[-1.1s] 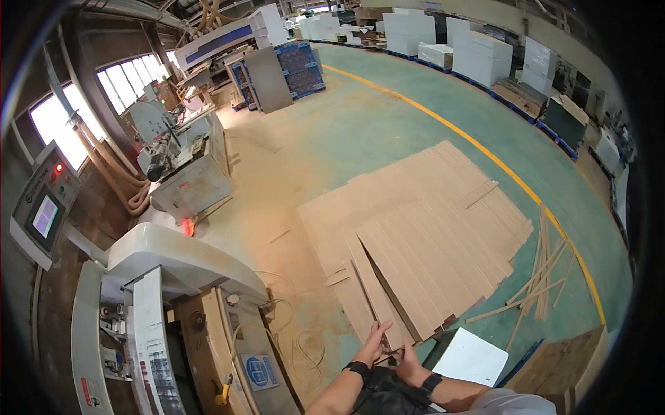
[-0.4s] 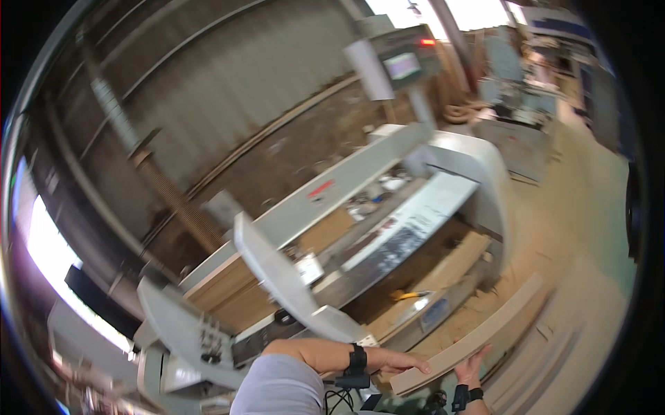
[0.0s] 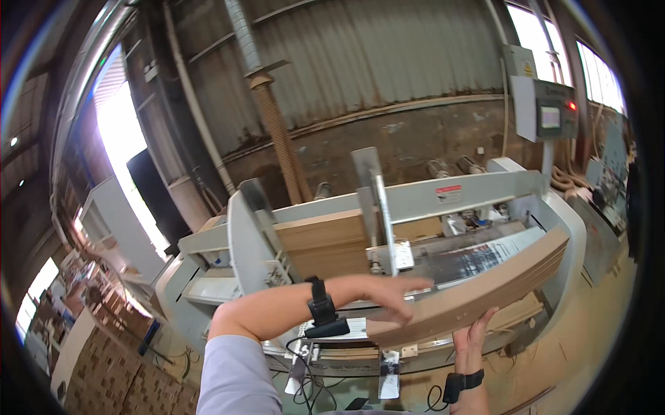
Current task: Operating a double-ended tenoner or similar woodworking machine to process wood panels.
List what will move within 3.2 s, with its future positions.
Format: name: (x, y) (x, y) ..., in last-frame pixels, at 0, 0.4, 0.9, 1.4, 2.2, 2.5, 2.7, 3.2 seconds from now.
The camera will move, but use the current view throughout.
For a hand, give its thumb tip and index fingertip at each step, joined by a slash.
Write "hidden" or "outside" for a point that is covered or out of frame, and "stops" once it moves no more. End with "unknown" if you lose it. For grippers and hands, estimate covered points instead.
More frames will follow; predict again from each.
stack of long wooden boards: (478, 297) (342, 186) (306, 172) (309, 179) (267, 220) (267, 220) (267, 220) hidden
left hand: (417, 321)/(437, 291) (363, 190)/(354, 155) (317, 171)/(309, 151) (312, 176)/(308, 165) (283, 277)/(264, 256) (161, 380)/(150, 377) (93, 393)/(84, 390) (69, 383)/(68, 389)
right hand: (500, 312)/(482, 292) (410, 202)/(389, 184) (333, 178)/(328, 178) (320, 200)/(315, 203) (342, 267)/(336, 268) (352, 293)/(346, 292) (355, 301)/(354, 300) (284, 329)/(282, 329)

